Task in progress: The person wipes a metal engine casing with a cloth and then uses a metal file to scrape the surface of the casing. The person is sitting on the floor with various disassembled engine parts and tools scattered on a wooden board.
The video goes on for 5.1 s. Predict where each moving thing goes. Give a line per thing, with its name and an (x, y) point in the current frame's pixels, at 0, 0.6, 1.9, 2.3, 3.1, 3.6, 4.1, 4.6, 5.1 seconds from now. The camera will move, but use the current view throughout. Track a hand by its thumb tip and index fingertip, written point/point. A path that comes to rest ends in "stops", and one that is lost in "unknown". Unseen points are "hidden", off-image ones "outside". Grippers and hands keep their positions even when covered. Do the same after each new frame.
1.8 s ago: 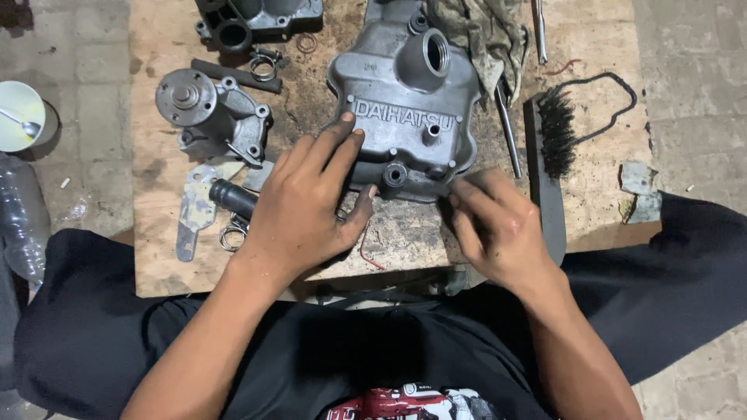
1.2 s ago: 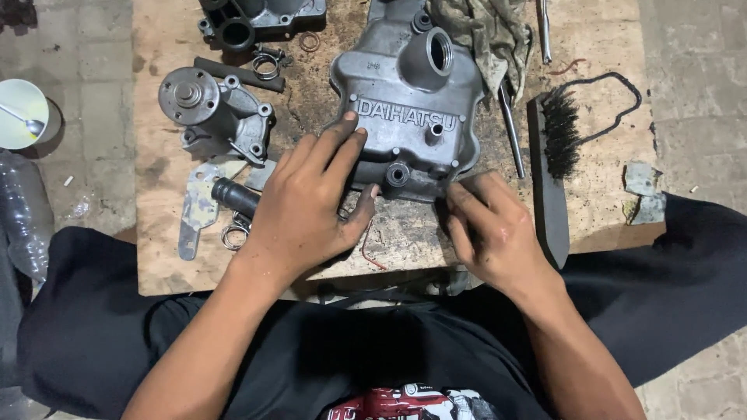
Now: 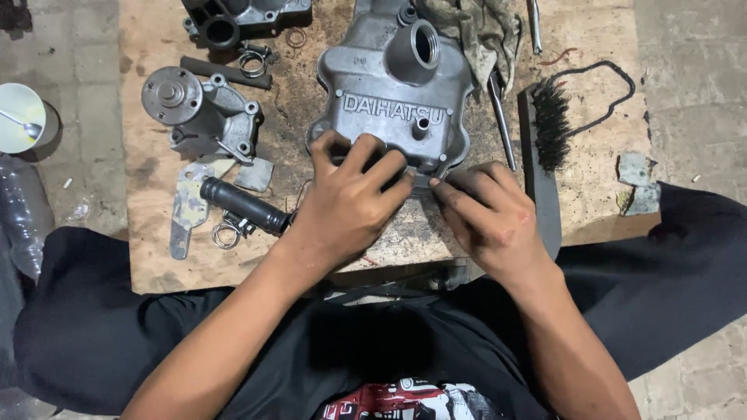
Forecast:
left hand: (397, 188)/(404, 173) (400, 188)/(409, 173) (402, 190)/(400, 188) (404, 196)/(403, 189) (404, 197)/(408, 185) (403, 192)/(417, 177) (402, 202)/(412, 186) (399, 203)/(399, 191) (403, 205)/(407, 190)
right hand: (443, 206)/(433, 184) (445, 202)/(436, 187) (438, 222)/(426, 199) (431, 218)/(425, 201) (433, 216)/(430, 197) (440, 210)/(435, 189) (433, 212)/(430, 198) (426, 216)/(423, 207) (424, 217)/(427, 196)

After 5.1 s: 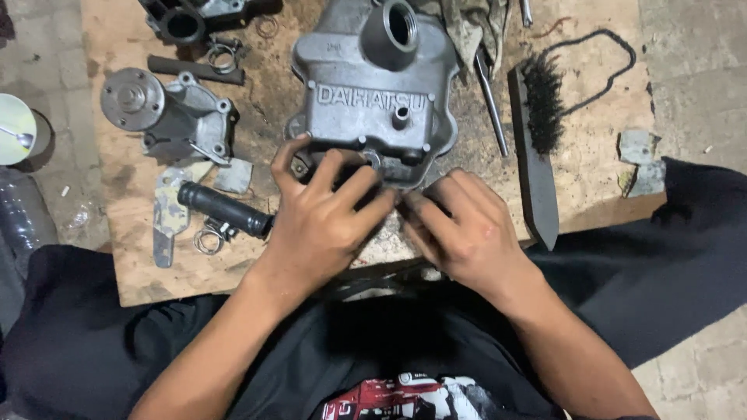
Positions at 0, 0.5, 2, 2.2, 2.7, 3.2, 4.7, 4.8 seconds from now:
left hand: (384, 204)/(388, 188) (351, 169)/(345, 132) (348, 175)/(343, 131) (350, 174)/(343, 131) stops
right hand: (408, 214)/(409, 193) (418, 183)/(421, 173) (406, 183)/(417, 185) (416, 181)/(412, 183) (410, 178)/(418, 188) (412, 175)/(418, 182) (405, 182)/(410, 181) (407, 181)/(414, 186)

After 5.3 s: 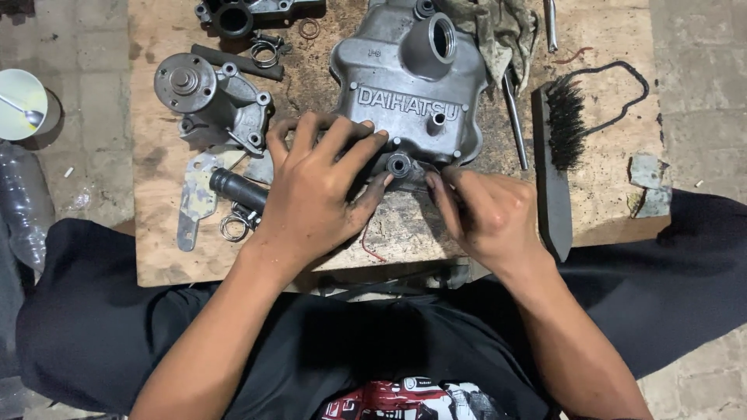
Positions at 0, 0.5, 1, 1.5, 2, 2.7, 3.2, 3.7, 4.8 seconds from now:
flat metal scraper blade: (430, 175) (415, 201) (401, 208) (396, 212) (397, 209) (398, 215) (399, 211) (406, 211) (420, 214)
right hand: (439, 174)/(446, 183) (419, 202)/(424, 203) (403, 200)/(402, 210) (403, 199)/(406, 213) (404, 201)/(402, 209) (403, 205)/(403, 221) (410, 197)/(404, 206) (414, 195)/(411, 212) (426, 191)/(425, 211)

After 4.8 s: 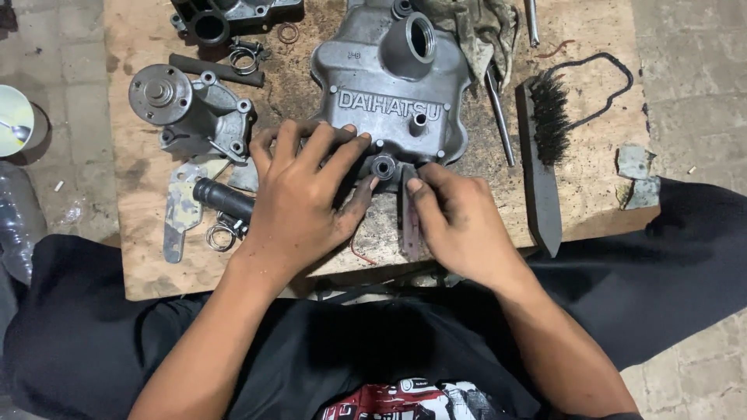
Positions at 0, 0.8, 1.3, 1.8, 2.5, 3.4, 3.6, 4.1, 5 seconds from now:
flat metal scraper blade: (410, 212) (402, 213) (406, 213) (408, 212) (418, 216) (424, 210) (432, 209) (425, 211) (423, 213)
right hand: (415, 188)/(415, 209) (407, 189)/(405, 198) (412, 188)/(413, 205) (415, 189)/(413, 206) (419, 196)/(425, 218) (431, 197)/(428, 206) (438, 195)/(434, 202) (430, 191)/(429, 214) (425, 190)/(420, 213)

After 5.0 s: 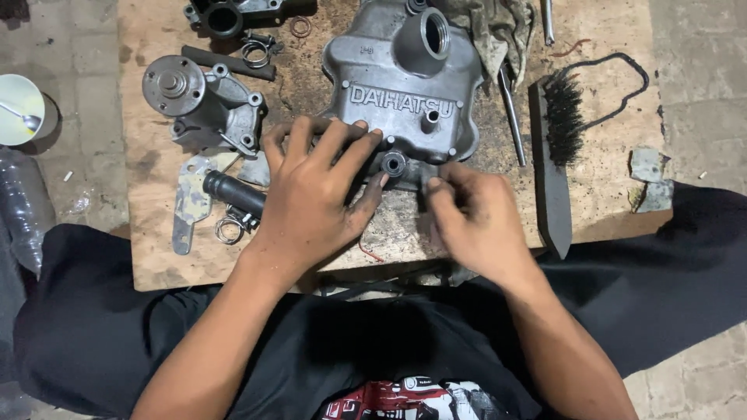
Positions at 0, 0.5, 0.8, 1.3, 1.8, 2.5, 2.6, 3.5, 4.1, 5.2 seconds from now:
right hand: (432, 187)/(427, 210) (430, 192)/(425, 213) (435, 191)/(432, 215) (425, 187)/(420, 212) (420, 181)/(409, 195) (421, 180)/(411, 202) (420, 176)/(406, 191) (422, 174)/(409, 191) (423, 172)/(417, 193) (427, 178)/(424, 199)

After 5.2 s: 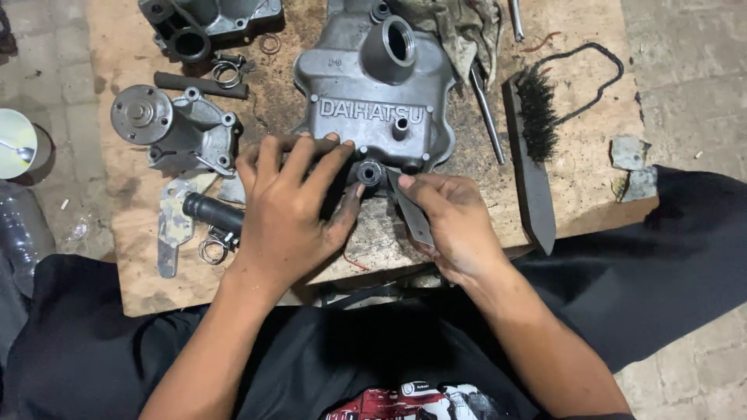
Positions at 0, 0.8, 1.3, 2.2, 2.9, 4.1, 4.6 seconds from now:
flat metal scraper blade: (410, 207) (400, 204) (398, 205) (397, 211) (424, 230) (407, 203) hidden
right hand: (406, 182)/(404, 204) (399, 174)/(396, 201) (397, 175)/(388, 195) (399, 182)/(386, 201) (420, 211)/(420, 228) (422, 212)/(417, 199) (433, 207)/(405, 179)

